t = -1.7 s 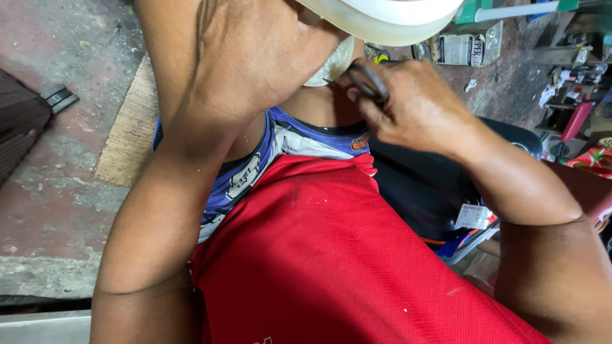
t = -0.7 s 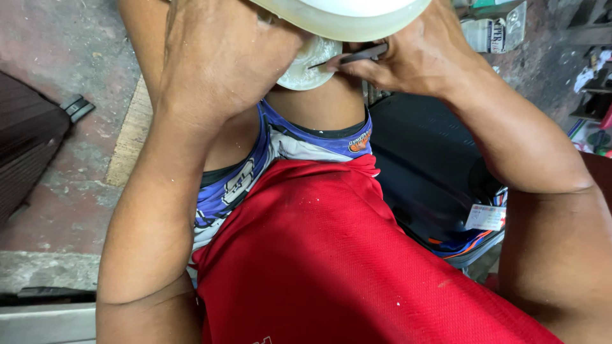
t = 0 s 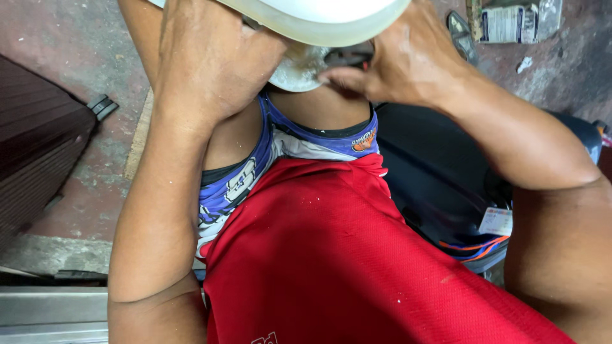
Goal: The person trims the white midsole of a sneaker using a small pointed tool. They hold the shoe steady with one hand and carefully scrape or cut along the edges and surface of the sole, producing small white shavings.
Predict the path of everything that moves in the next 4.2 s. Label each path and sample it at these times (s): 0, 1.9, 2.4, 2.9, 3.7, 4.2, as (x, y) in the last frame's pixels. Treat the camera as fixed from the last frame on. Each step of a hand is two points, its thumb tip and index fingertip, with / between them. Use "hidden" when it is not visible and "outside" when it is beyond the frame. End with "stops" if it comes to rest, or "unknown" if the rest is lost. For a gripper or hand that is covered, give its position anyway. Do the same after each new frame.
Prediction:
tan sneaker with peeling white sole: (316, 19) hidden hidden hidden outside outside
small black pointed scissors: (346, 59) (360, 91) (362, 87) (369, 90) (358, 64) (319, 63)
right hand: (333, 84)/(340, 21) (354, 86)/(321, 58) (367, 86)/(319, 61) (335, 86)/(315, 65) (326, 60)/(318, 33) (296, 59)/(290, 34)

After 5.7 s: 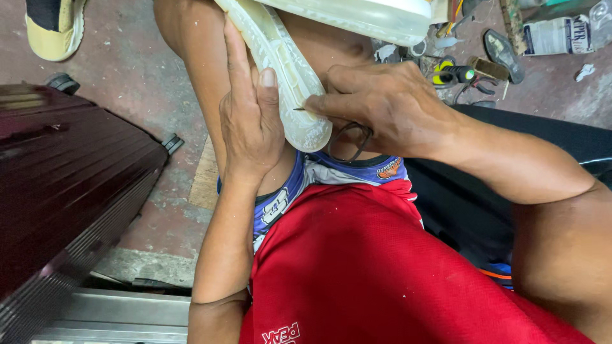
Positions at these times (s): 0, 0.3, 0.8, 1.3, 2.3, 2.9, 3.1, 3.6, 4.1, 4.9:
tan sneaker with peeling white sole: (311, 11) (320, 16) (320, 19) (287, 52) (286, 58) (287, 62) (286, 64) (284, 62) (280, 66) (281, 66)
small black pointed scissors: (342, 127) (345, 124) (349, 120) (352, 129) (356, 135) (366, 140) (365, 140) (368, 133) (364, 142) (359, 145)
left hand: (266, 78)/(221, 37) (267, 78)/(224, 38) (267, 77)/(227, 37) (267, 78)/(227, 39) (264, 75)/(221, 35) (265, 69)/(222, 29) (264, 68)/(223, 26) (281, 95)/(243, 51) (278, 92)/(238, 48) (277, 92)/(241, 52)
right hand: (349, 126)/(309, 100) (352, 127)/(312, 96) (356, 125)/(317, 97) (349, 135)/(318, 103) (359, 137)/(318, 113) (362, 137)/(333, 115) (361, 138)/(331, 115) (359, 136)/(334, 114) (355, 137)/(330, 115) (357, 145)/(330, 114)

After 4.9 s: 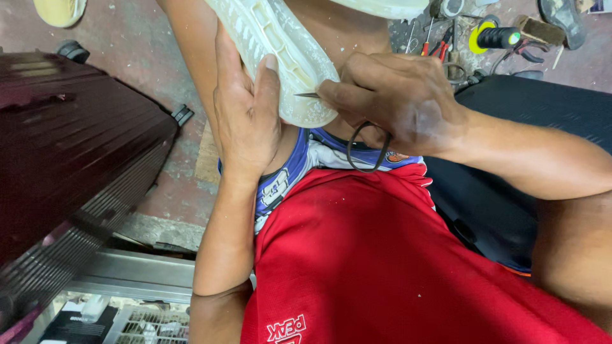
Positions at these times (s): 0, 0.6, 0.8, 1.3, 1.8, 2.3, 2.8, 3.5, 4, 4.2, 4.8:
tan sneaker with peeling white sole: (273, 36) (269, 41) (272, 39) (275, 41) (276, 41) (276, 42) (281, 42) (278, 40) (277, 42) (276, 43) (285, 34)
small black pointed scissors: (361, 127) (363, 132) (362, 127) (365, 128) (361, 128) (353, 121) (362, 126) (355, 134) (362, 130) (358, 133) (391, 99)
left hand: (269, 66)/(227, 21) (271, 64)/(228, 24) (270, 65)/(229, 23) (272, 66)/(233, 23) (270, 67)/(228, 23) (275, 64)/(229, 15) (275, 69)/(234, 21) (276, 67)/(235, 24) (276, 68)/(234, 24) (275, 68)/(234, 25) (288, 83)/(185, 22)
right hand: (361, 126)/(327, 92) (353, 122)/(323, 100) (356, 130)/(328, 97) (364, 127)/(331, 98) (364, 128)/(338, 100) (358, 119)/(323, 95) (358, 114)/(328, 96) (345, 121)/(343, 104) (346, 112)/(341, 98) (348, 117)/(340, 100) (379, 112)/(360, 93)

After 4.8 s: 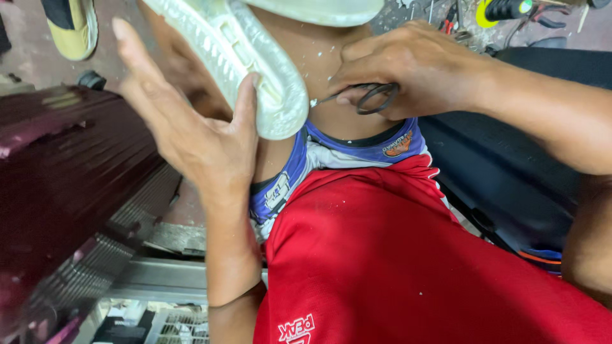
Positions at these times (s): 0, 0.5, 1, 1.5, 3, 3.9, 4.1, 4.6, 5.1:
tan sneaker with peeling white sole: (244, 46) (295, 13) outside (83, 13) (292, 61) (319, 73) (320, 76) (297, 88) (303, 82)
small black pointed scissors: (363, 94) (371, 99) (418, 70) outside outside outside (611, 10) (478, 8) outside
left hand: (256, 92)/(144, 50) (256, 45)/outside (247, 4)/outside (171, 42)/(142, 24) (253, 161)/(183, 72) outside outside outside outside
right hand: (354, 109)/(331, 91) (358, 117)/(336, 98) (381, 108)/(362, 84) (414, 50)/outside outside outside outside (452, 4)/outside outside

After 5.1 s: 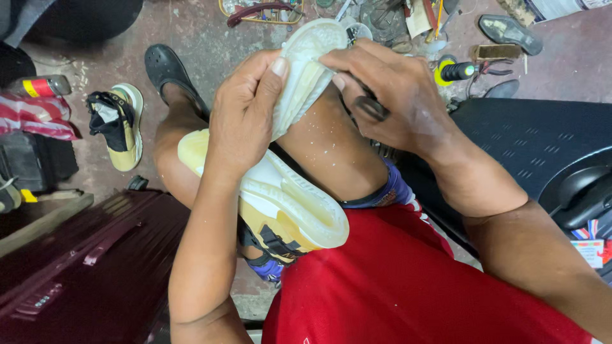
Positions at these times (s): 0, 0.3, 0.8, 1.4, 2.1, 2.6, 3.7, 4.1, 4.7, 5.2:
small black pointed scissors: (359, 93) (348, 97) (336, 109) (334, 105) (316, 138) (322, 132) (327, 114) (321, 125) (320, 131) (321, 122)
left hand: (280, 64)/(290, 57) (273, 62)/(283, 68) (271, 61)/(275, 76) (270, 61)/(276, 75) (266, 58)/(270, 86) (266, 58)/(272, 84) (274, 60)/(272, 84) stops
right hand: (342, 79)/(329, 64) (336, 88)/(317, 64) (327, 107)/(304, 74) (320, 110)/(297, 78) (317, 120)/(294, 87) (311, 125)/(289, 94) (324, 116)/(305, 77) (324, 119)/(304, 76) (321, 115)/(302, 79) (323, 110)/(307, 77)

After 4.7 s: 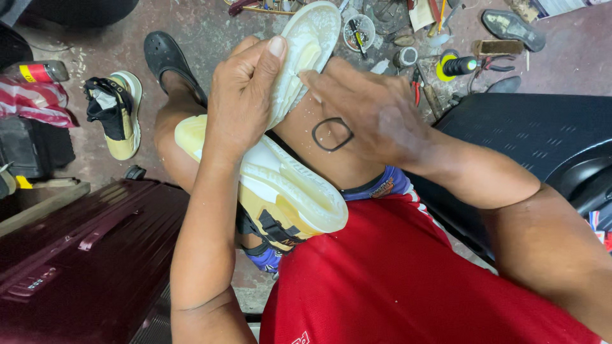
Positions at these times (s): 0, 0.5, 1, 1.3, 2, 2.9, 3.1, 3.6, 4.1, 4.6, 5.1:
tan sneaker with peeling white sole: (271, 182) (270, 181) (266, 183) (264, 182) (272, 178) (270, 179) (270, 183) (269, 184) (268, 183) (270, 178) (256, 179)
small black pointed scissors: (325, 117) (326, 108) (323, 118) (321, 117) (347, 78) (365, 81) (377, 60) (375, 52) (367, 51) (378, 55) (319, 115)
left hand: (279, 42)/(277, 70) (277, 42)/(277, 70) (265, 36)/(276, 62) (260, 35)/(282, 59) (274, 39)/(282, 53) (277, 43)/(275, 68) (278, 46)/(279, 69) (283, 57)/(295, 70) (283, 59)/(298, 68) (287, 63)/(300, 74) (267, 37)/(285, 56)
right hand: (326, 101)/(308, 61) (328, 96)/(313, 61) (316, 116)/(292, 85) (309, 118)/(283, 86) (332, 64)/(321, 49) (339, 70)/(326, 56) (344, 51)/(351, 48) (336, 60)/(355, 61) (335, 63)/(351, 64) (338, 73)/(355, 71) (299, 102)/(316, 95)

